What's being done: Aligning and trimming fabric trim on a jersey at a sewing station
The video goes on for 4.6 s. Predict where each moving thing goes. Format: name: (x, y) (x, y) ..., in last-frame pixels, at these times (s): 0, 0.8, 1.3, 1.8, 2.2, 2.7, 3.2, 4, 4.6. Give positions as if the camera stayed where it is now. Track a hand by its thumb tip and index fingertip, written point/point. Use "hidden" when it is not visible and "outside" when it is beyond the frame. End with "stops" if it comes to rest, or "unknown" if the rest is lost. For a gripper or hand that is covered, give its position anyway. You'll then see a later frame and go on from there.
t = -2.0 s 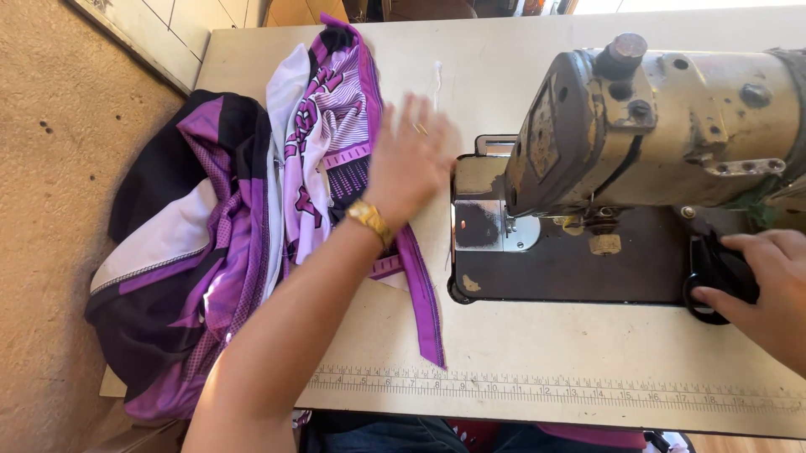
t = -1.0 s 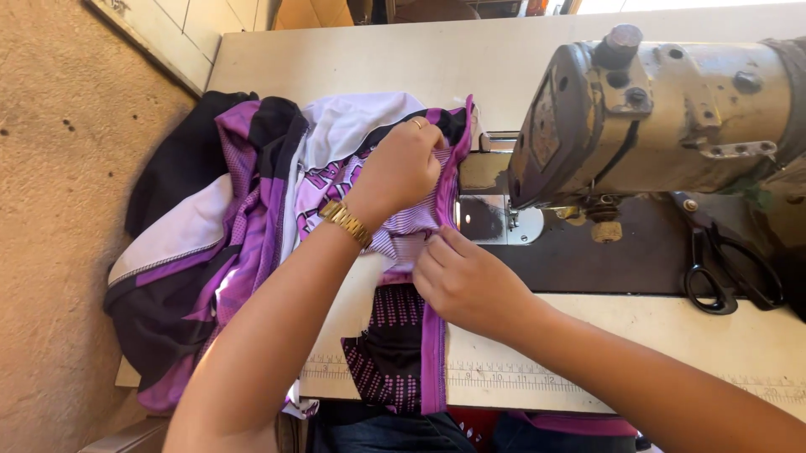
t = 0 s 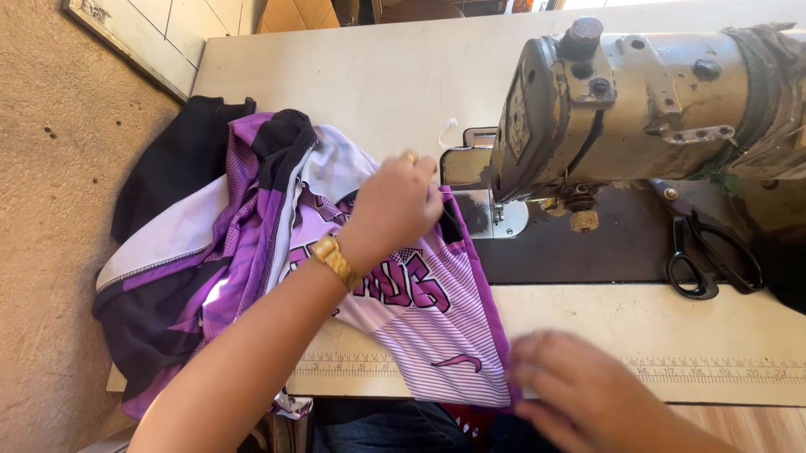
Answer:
purple, white and black jersey: (296, 258) (295, 272) (299, 270) stops
black-handled scissors: (693, 239) (693, 239) (693, 239) (694, 246) (677, 399) (642, 365) (645, 369) (690, 242) (690, 242)
small purple trim scrap: hidden hidden hidden hidden hidden hidden (516, 284) (532, 264) hidden
left hand: (439, 196)/(429, 185) (487, 255)/(476, 260) (503, 310)/(499, 274) (502, 373)/(514, 307) (491, 377)/(513, 319) (488, 375)/(510, 317) (488, 376)/(510, 319) (502, 376)/(518, 320) (520, 323)/(516, 255)
right hand: (517, 398)/(507, 373) (498, 331)/(492, 275) (582, 280)/(592, 236) (702, 286)/(704, 264) (753, 427)/(738, 446) (669, 403)/(687, 402) (670, 404)/(689, 407) (563, 332)/(537, 282) (519, 305)/(511, 247)

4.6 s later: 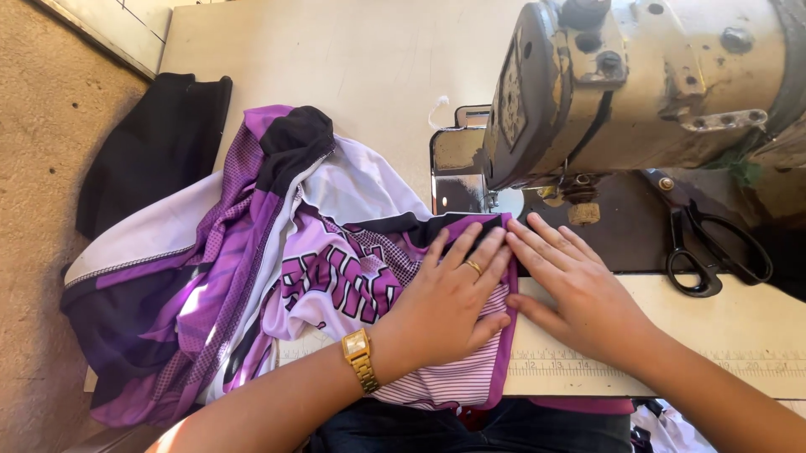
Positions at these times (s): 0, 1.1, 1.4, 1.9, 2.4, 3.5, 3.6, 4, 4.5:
purple, white and black jersey: (283, 267) (292, 248) (293, 247) (294, 248) (293, 250) (292, 242) stops
left hand: (512, 319)/(509, 247) (509, 296)/(498, 220) (506, 296)/(499, 219) (506, 297)/(499, 218) (508, 293)/(497, 213) (493, 257)/(485, 243) (497, 279)/(496, 231) (491, 319)/(497, 227) (495, 324)/(499, 233)
right hand: (512, 299)/(505, 238) (507, 273)/(508, 217) (508, 275)/(508, 216) (509, 273)/(508, 212) (509, 266)/(509, 210) (522, 256)/(511, 256) (521, 255)/(511, 258) (521, 265)/(509, 257) (530, 264)/(505, 254)

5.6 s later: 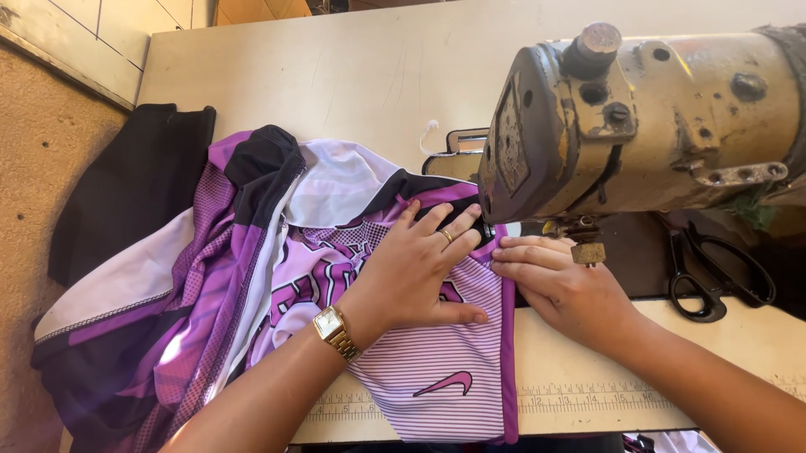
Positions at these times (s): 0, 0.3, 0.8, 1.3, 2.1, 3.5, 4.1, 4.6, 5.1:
left hand: (486, 322)/(478, 237) (485, 339)/(480, 240) (529, 404)/(502, 270) (501, 373)/(490, 266) (505, 368)/(489, 274) (511, 360)/(494, 263) (511, 344)/(490, 251) (503, 359)/(490, 281) (499, 328)/(478, 267)
right hand: (515, 278)/(498, 277) (512, 282)/(500, 275) (533, 307)/(508, 289) (524, 301)/(498, 288) (504, 302)/(499, 286) (518, 284)/(495, 272) (511, 316)/(495, 297) (520, 311)/(502, 303) (516, 291)/(493, 284)

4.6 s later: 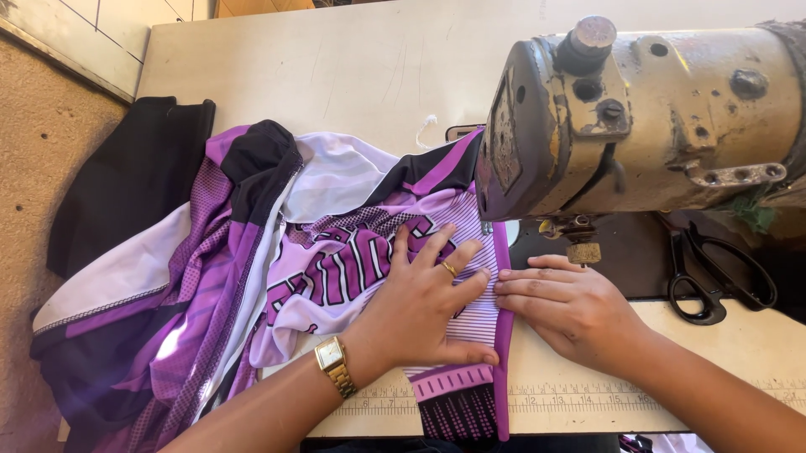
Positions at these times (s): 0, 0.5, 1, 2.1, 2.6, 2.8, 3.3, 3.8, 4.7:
purple, white and black jersey: (277, 277) (280, 268) (279, 266) (280, 263) (281, 254) (284, 256) (285, 258) (283, 250) (289, 249)
left hand: (497, 358)/(486, 279) (494, 326)/(474, 265) (486, 304)/(477, 237) (476, 288)/(477, 256) (474, 256)/(472, 213) (487, 265)/(475, 205) (494, 265)/(479, 198) (483, 251)/(480, 178) (483, 256)/(479, 187)
right hand: (516, 310)/(498, 301) (511, 290)/(489, 282) (506, 276)/(490, 261) (508, 292)/(490, 287) (507, 283)/(493, 269) (508, 312)/(491, 292) (510, 303)/(491, 291) (512, 280)/(495, 269) (513, 300)/(496, 287)

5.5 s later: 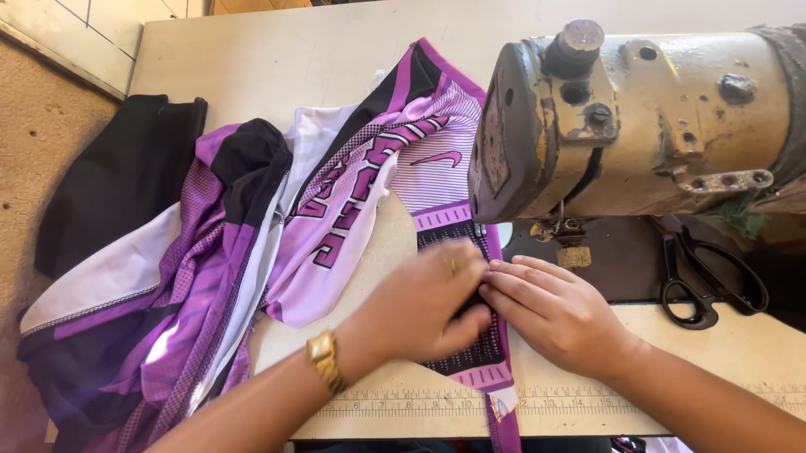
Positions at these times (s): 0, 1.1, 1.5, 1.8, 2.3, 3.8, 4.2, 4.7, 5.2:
left hand: (486, 310)/(481, 260) (469, 370)/(476, 284) (468, 345)/(473, 259) (503, 388)/(487, 269) (489, 389)/(485, 280) (496, 375)/(481, 258) (492, 324)/(473, 247) (470, 283)/(471, 220) (479, 284)/(473, 210)
right hand: (505, 307)/(485, 290) (501, 309)/(485, 300) (506, 286)/(492, 280) (499, 312)/(486, 296) (522, 321)/(493, 305) (510, 331)/(485, 315) (498, 311)/(477, 300) (503, 293)/(482, 286) (497, 327)/(485, 315)

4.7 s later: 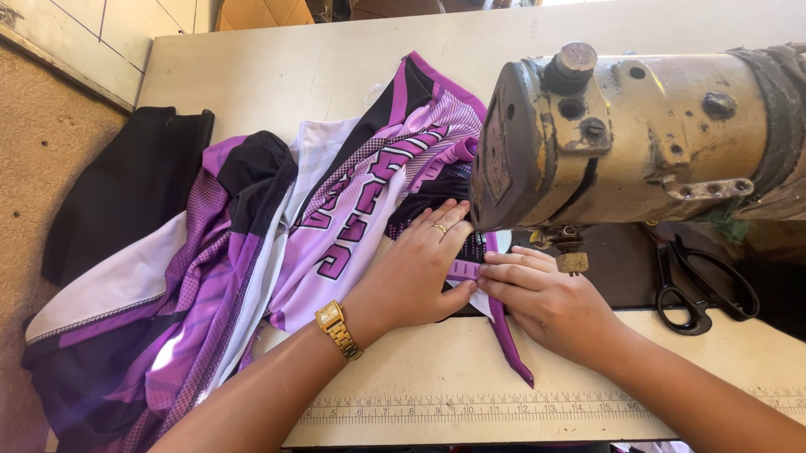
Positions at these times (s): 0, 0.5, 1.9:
left hand: (470, 289)/(471, 228) (480, 291)/(473, 219) (473, 251)/(477, 201)
right hand: (503, 299)/(483, 292) (498, 331)/(485, 320) (503, 300)/(492, 294)

